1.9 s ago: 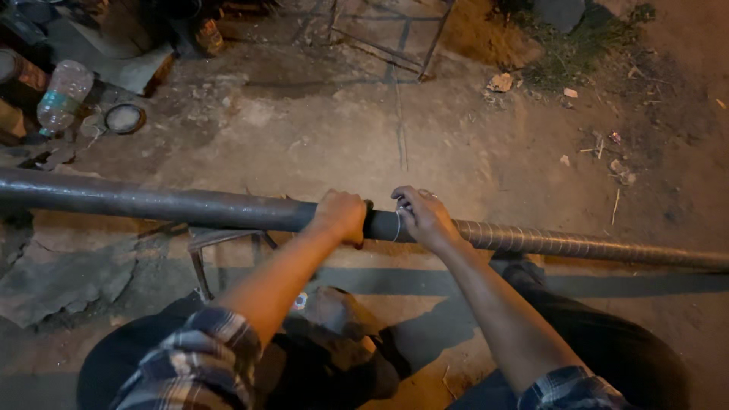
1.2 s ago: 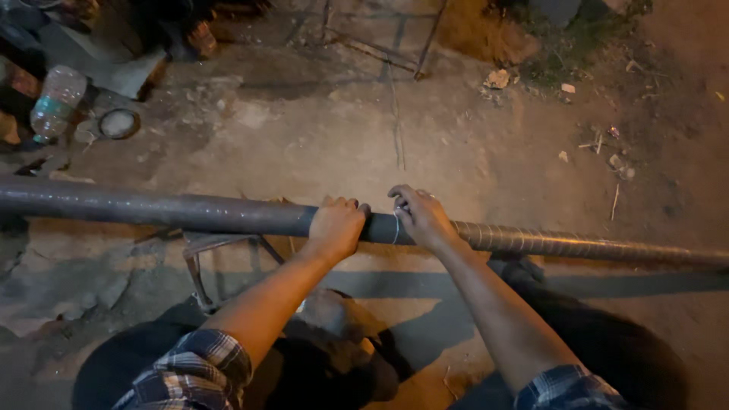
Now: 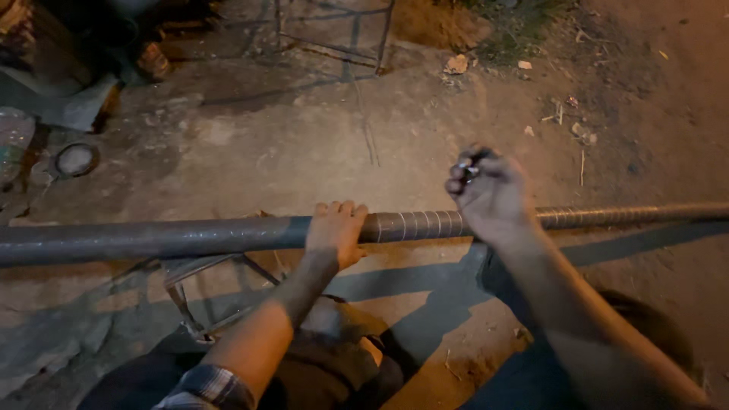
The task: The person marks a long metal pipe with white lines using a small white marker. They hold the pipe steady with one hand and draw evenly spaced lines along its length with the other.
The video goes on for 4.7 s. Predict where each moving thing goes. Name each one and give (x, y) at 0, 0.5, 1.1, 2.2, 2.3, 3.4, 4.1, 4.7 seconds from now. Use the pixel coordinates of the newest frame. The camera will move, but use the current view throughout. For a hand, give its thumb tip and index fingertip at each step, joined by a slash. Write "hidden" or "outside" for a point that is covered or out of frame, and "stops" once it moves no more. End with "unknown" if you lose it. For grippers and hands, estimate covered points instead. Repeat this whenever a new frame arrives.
long metal pipe: (370, 228) (379, 225) (379, 227) (377, 227) (373, 227) (387, 222) stops
left hand: (365, 254)/(363, 214) (381, 234)/(382, 211) (383, 237)/(379, 216) (372, 250)/(365, 217) (370, 252)/(366, 217) (377, 251)/(369, 214) stops
right hand: (482, 162)/(474, 155) (409, 259)/(403, 208) (401, 273)/(403, 213) (390, 281)/(402, 214) (392, 269)/(404, 201) (440, 231)/(447, 195) (440, 236)/(445, 203) (435, 233)/(441, 201)

